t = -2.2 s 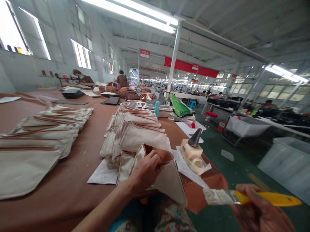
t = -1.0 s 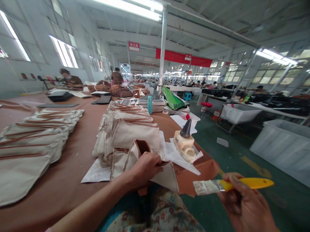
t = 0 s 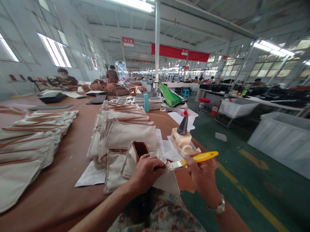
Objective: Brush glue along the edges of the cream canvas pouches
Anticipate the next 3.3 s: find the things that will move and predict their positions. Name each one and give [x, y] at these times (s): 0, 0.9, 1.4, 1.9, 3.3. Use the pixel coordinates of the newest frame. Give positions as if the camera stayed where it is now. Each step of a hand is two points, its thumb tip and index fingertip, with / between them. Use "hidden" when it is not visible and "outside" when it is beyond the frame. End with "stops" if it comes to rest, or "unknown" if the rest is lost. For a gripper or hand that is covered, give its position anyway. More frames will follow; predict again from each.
yellow-handled glue brush: [192, 160] [207, 175] [239, 169] [270, 163] [187, 154]
cream canvas pouch: [148, 168] [145, 175] [158, 169] [137, 188] [150, 193]
left hand: [164, 171]/[165, 172] [167, 180]/[165, 184] [170, 143]/[166, 144] [125, 169]/[128, 168] [166, 176]/[166, 179]
right hand: [189, 153]/[189, 158] [199, 171]/[197, 177] unknown

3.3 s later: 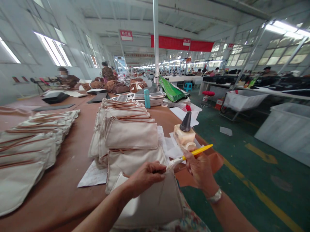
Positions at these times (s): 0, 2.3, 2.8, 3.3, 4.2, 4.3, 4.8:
yellow-handled glue brush: [190, 155] hidden hidden [220, 150] [206, 154] [206, 153] [218, 151]
cream canvas pouch: [150, 200] outside outside stops
cream canvas pouch: [132, 134] [132, 134] [132, 134] [133, 134] [132, 157] [133, 164] [147, 192]
left hand: [167, 180]/[167, 183] [15, 187]/outside [96, 146]/[95, 147] [145, 123]/[143, 122] [142, 133]/[140, 136] [143, 139]/[140, 143] [152, 160]/[153, 164]

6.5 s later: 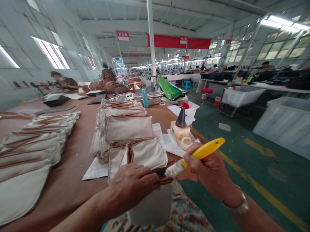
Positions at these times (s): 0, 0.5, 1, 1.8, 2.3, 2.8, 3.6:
yellow-handled glue brush: [195, 157] [206, 153] [215, 151] [195, 154] [188, 157] [172, 152] [167, 147]
cream canvas pouch: [148, 197] [160, 176] [126, 177] [127, 180] [123, 192] [124, 188] [126, 187]
left hand: [157, 185]/[155, 184] [162, 134]/[150, 146] [131, 147]/[126, 152] [138, 160]/[136, 161] [130, 178]/[128, 178] [144, 176]/[146, 179] [149, 175]/[151, 177]

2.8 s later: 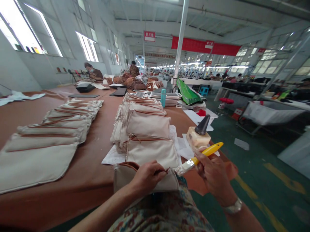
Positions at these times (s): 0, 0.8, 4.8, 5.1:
yellow-handled glue brush: [200, 157] [191, 151] [241, 174] [238, 178]
cream canvas pouch: [144, 180] [147, 179] [80, 152] [80, 152]
cream canvas pouch: [152, 152] [152, 152] [155, 154] [159, 156]
left hand: [164, 174]/[164, 177] [167, 174]/[168, 177] [169, 142]/[164, 142] [174, 142]/[169, 145]
right hand: [196, 151]/[200, 155] [188, 149]/[189, 153] [233, 167]/[232, 173] [234, 171]/[233, 177]

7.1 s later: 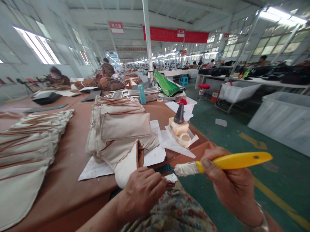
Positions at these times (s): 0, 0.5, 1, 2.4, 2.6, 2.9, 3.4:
yellow-handled glue brush: [220, 164] [203, 168] hidden [202, 138] [202, 140] [202, 143] [185, 150]
cream canvas pouch: [138, 173] [141, 173] [141, 165] [133, 180] [136, 181] [135, 180] [138, 188]
left hand: [165, 186]/[162, 189] [170, 179]/[160, 181] [128, 121]/[135, 141] [146, 157]/[146, 155] [152, 151]/[150, 148] [152, 154]/[153, 158] [153, 164]/[155, 165]
right hand: [200, 163]/[200, 169] [194, 165]/[195, 172] unknown

